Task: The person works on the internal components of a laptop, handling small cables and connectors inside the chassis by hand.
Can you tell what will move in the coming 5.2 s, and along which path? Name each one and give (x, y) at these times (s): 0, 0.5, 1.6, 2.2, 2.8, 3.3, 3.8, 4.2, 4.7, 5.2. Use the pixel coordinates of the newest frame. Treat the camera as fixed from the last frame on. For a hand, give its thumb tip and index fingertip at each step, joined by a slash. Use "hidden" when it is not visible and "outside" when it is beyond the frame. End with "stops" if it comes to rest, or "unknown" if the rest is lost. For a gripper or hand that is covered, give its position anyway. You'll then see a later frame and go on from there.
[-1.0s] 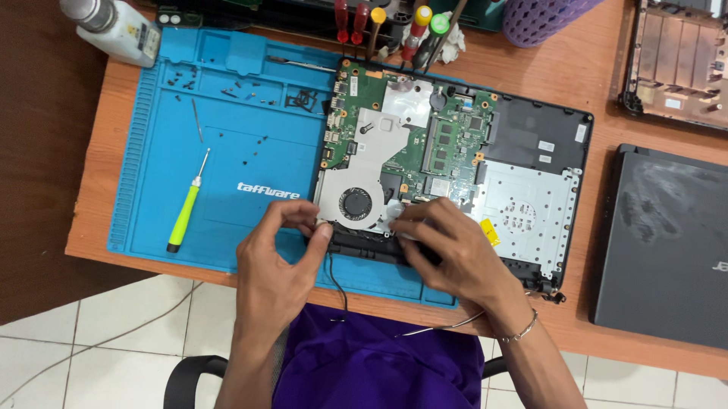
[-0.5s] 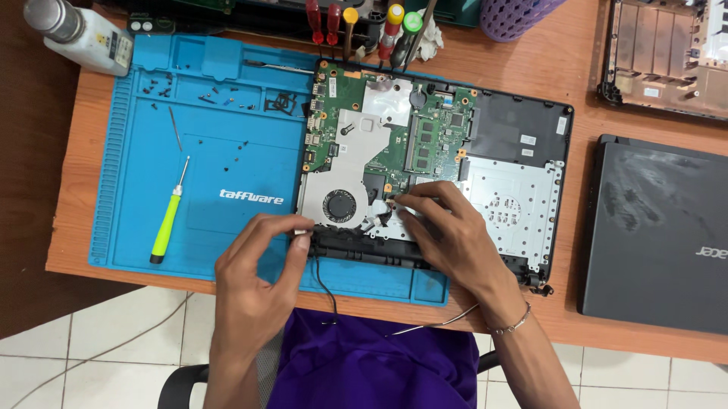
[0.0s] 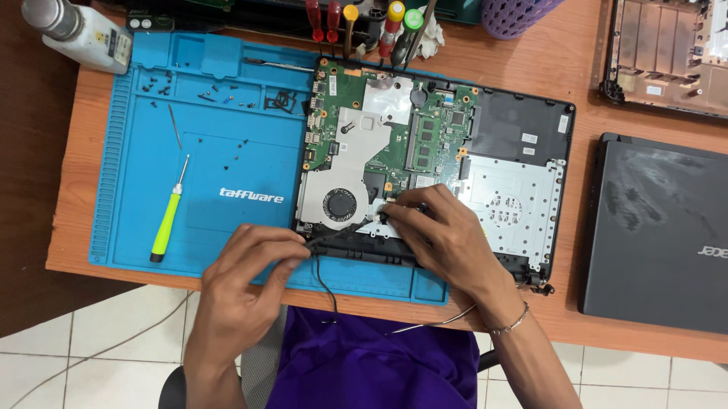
black laptop cable with connector: (345, 232) (341, 233) (343, 239) (349, 240) (371, 261) (371, 251) (366, 247) (364, 245) (354, 242) (353, 235)
left hand: (294, 258)/(301, 251) (282, 241)/(286, 229) (296, 252)/(294, 240) (323, 261)/(327, 244) (346, 283)/(353, 269) (341, 289)/(362, 256) (367, 269)/(367, 249) (363, 267)/(366, 250) (350, 263)/(350, 252) (338, 244)/(341, 236)
right hand: (394, 225)/(386, 210) (384, 226)/(377, 211) (411, 240)/(388, 215) (414, 240)/(387, 218) (414, 241)/(389, 223) (417, 248)/(386, 228) (416, 254)/(378, 231) (417, 255)/(380, 232) (408, 252)/(381, 235) (409, 253)/(379, 235)

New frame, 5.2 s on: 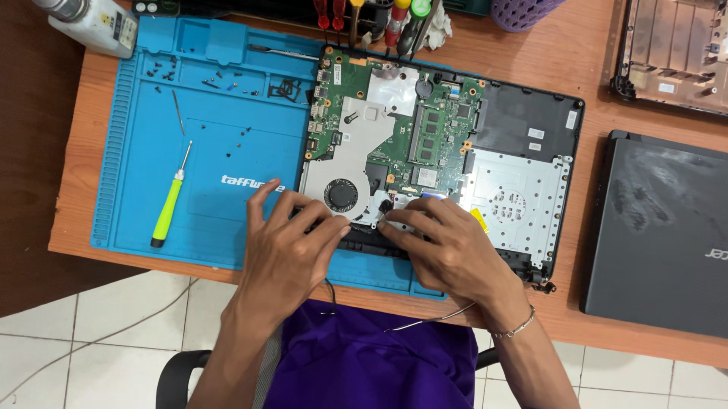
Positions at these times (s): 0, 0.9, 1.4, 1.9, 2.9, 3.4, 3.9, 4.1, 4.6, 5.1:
left hand: (340, 235)/(343, 227) (313, 225)/(326, 213) (345, 227)/(353, 222) (352, 235)/(349, 230) (339, 245)/(348, 232) (320, 240)/(324, 228) (315, 241)/(334, 229) (315, 240)/(333, 229) (321, 233)/(335, 222) (324, 214)/(318, 206)
right hand: (411, 246)/(381, 227) (400, 253)/(370, 232) (406, 254)/(377, 232) (410, 248)/(384, 231) (401, 255)/(372, 233) (402, 254)/(368, 232) (405, 265)/(363, 223) stops

